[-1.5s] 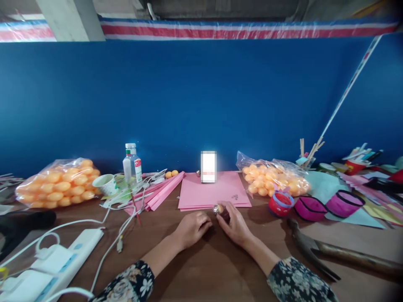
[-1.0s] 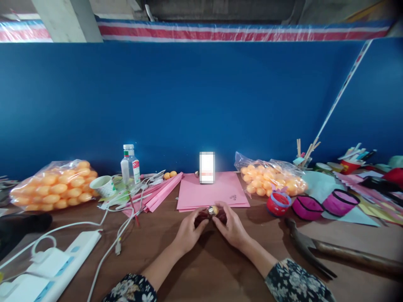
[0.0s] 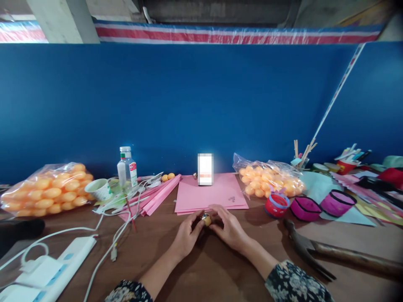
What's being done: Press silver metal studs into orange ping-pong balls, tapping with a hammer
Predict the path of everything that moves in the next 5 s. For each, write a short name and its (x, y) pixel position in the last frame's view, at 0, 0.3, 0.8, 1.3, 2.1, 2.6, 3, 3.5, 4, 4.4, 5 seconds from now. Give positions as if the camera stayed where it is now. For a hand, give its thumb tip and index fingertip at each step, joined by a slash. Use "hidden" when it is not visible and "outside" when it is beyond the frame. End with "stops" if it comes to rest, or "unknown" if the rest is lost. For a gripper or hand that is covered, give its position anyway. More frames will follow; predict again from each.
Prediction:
orange ball with silver studs: (207, 220) (205, 218) (202, 216) stops
left hand: (204, 221)/(206, 209) (202, 220)/(204, 209) (200, 217)/(202, 206) (200, 217)/(198, 204) (202, 220)/(200, 206) stops
right hand: (216, 223)/(210, 207) (235, 197)/(231, 193) (231, 197)/(229, 200) (213, 209)/(211, 209) (211, 214)/(210, 214) (211, 213)/(210, 213) (209, 214)/(209, 215) (207, 216)/(207, 217) stops

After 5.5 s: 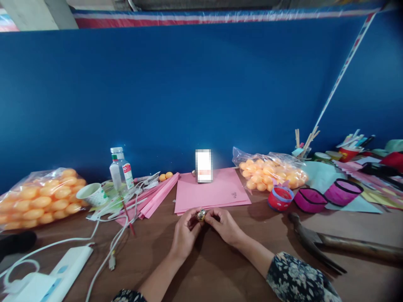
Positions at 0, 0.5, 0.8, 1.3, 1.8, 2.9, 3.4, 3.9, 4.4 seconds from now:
right hand: (206, 217)/(206, 222) (206, 217)/(206, 222) (206, 216)/(207, 222) (206, 217)/(207, 221) (207, 218)/(208, 220) (206, 217)/(208, 222) (206, 217)/(207, 221) (207, 215)/(208, 218) (206, 220)/(202, 212)

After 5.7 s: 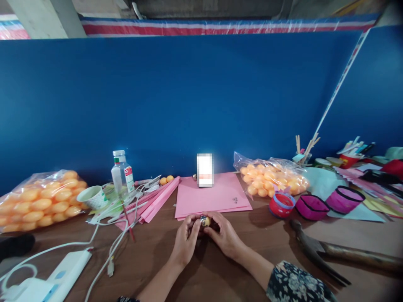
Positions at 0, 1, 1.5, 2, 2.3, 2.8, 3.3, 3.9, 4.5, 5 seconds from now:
left hand: (200, 222)/(202, 218) (199, 222)/(202, 216) (200, 222)/(203, 216) (204, 225)/(204, 220) (203, 224)/(203, 219) (202, 223)/(202, 212) (202, 224)/(203, 212) (204, 225)/(204, 212) (206, 227)/(205, 215) (208, 231)/(205, 215)
right hand: (207, 229)/(203, 215) (208, 228)/(204, 213) (208, 229)/(203, 215) (205, 232)/(201, 219) (206, 236)/(202, 218) (209, 226)/(207, 214) (210, 224)/(205, 214) (210, 220)/(205, 213) (209, 224)/(204, 215) (209, 224)/(204, 219)

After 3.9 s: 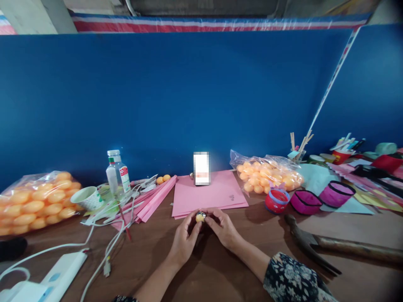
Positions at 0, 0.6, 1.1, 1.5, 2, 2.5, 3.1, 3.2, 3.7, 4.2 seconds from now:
left hand: (200, 222)/(201, 210) (202, 224)/(201, 213) (205, 228)/(202, 213) (204, 227)/(204, 212) (205, 226)/(206, 215) (205, 227)/(206, 216) (205, 228)/(203, 217) (205, 228)/(203, 216) (205, 228)/(201, 215) (201, 225)/(198, 211)
right hand: (207, 217)/(202, 211) (205, 221)/(201, 213) (205, 221)/(200, 216) (205, 220)/(205, 218) (206, 220)/(206, 220) (206, 219)/(206, 220) (230, 198)/(227, 197) (237, 198)/(234, 197) (236, 199)/(232, 200) (226, 204)/(224, 205)

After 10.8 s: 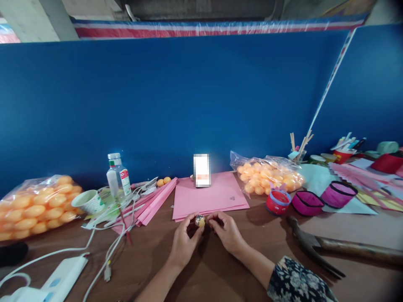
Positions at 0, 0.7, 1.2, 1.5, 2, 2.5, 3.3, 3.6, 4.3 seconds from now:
left hand: (203, 227)/(200, 213) (204, 227)/(201, 214) (202, 227)/(199, 213) (200, 226)/(198, 214) (200, 226)/(198, 217) (200, 225)/(200, 219) (199, 224)/(200, 218) (198, 223)/(200, 214) (198, 224)/(192, 208)

